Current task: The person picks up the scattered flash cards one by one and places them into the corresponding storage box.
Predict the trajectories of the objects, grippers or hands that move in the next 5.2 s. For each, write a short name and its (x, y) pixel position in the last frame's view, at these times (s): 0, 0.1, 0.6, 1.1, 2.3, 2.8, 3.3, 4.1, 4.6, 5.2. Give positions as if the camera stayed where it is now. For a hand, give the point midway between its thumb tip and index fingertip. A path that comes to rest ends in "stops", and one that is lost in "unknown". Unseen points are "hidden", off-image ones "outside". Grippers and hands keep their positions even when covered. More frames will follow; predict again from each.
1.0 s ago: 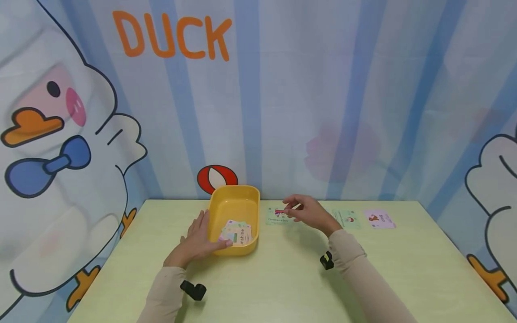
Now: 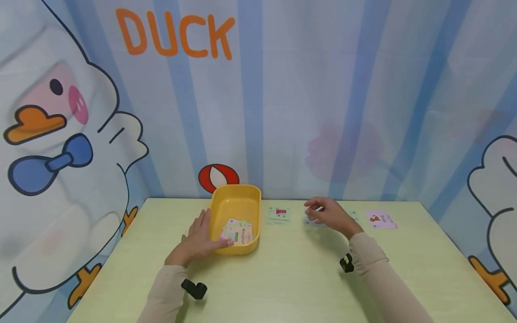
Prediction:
right hand: (301, 206) (303, 205) (315, 206) (326, 206) (347, 206) (355, 205) (361, 203) (368, 208) stops

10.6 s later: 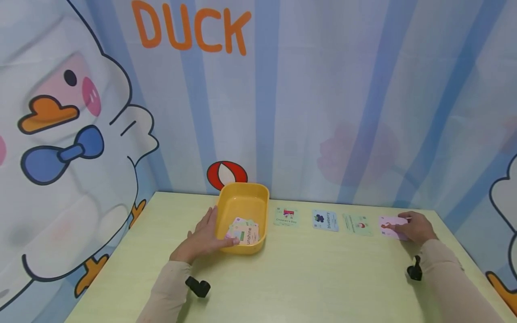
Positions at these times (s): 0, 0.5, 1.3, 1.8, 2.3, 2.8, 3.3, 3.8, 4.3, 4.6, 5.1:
pink flash card with a brown animal: (395, 227) (396, 229) (398, 230) (398, 231) (395, 229) (394, 229) (389, 226) (382, 225) (376, 224) (374, 222) (369, 220)
right hand: (385, 217) (386, 218) (388, 218) (388, 218) (385, 217) (383, 216) (378, 214) (374, 212) (368, 212) (366, 210) (361, 208)

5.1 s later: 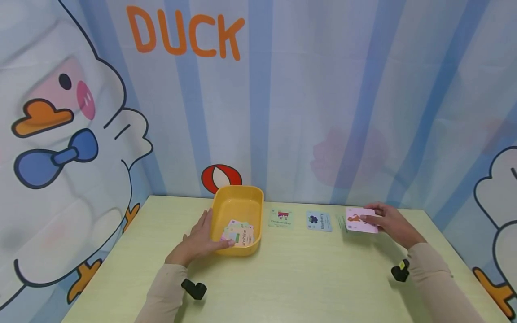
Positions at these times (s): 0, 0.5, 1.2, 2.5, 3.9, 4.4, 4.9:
pink flash card with a brown animal: (361, 220) (356, 219) (346, 216) (329, 213) (318, 213) (315, 214) (309, 214)
right hand: (353, 208) (348, 207) (340, 206) (323, 203) (313, 202) (310, 203) (305, 203)

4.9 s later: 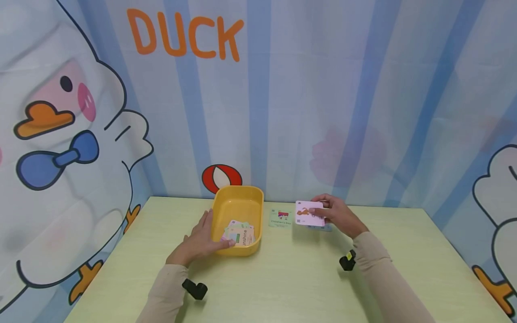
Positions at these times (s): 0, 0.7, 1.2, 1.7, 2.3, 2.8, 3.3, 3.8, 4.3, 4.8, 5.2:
pink flash card with a brown animal: (309, 214) (301, 214) (295, 215) (292, 216) (287, 216) (281, 218) (274, 219) (268, 221) (262, 222) (258, 222) (256, 221)
right hand: (305, 203) (297, 203) (292, 204) (289, 205) (285, 205) (279, 206) (273, 207) (267, 210) (262, 211) (258, 211) (256, 210)

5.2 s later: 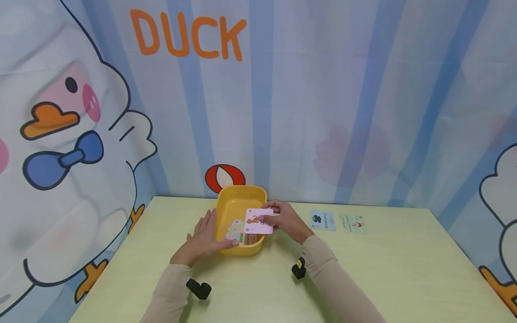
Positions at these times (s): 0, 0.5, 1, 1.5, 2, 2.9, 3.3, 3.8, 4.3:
pink flash card with a brown animal: (259, 221) (253, 220) (252, 220) (249, 221) (247, 221) stops
right hand: (259, 210) (255, 209) (253, 208) (251, 209) (250, 209) stops

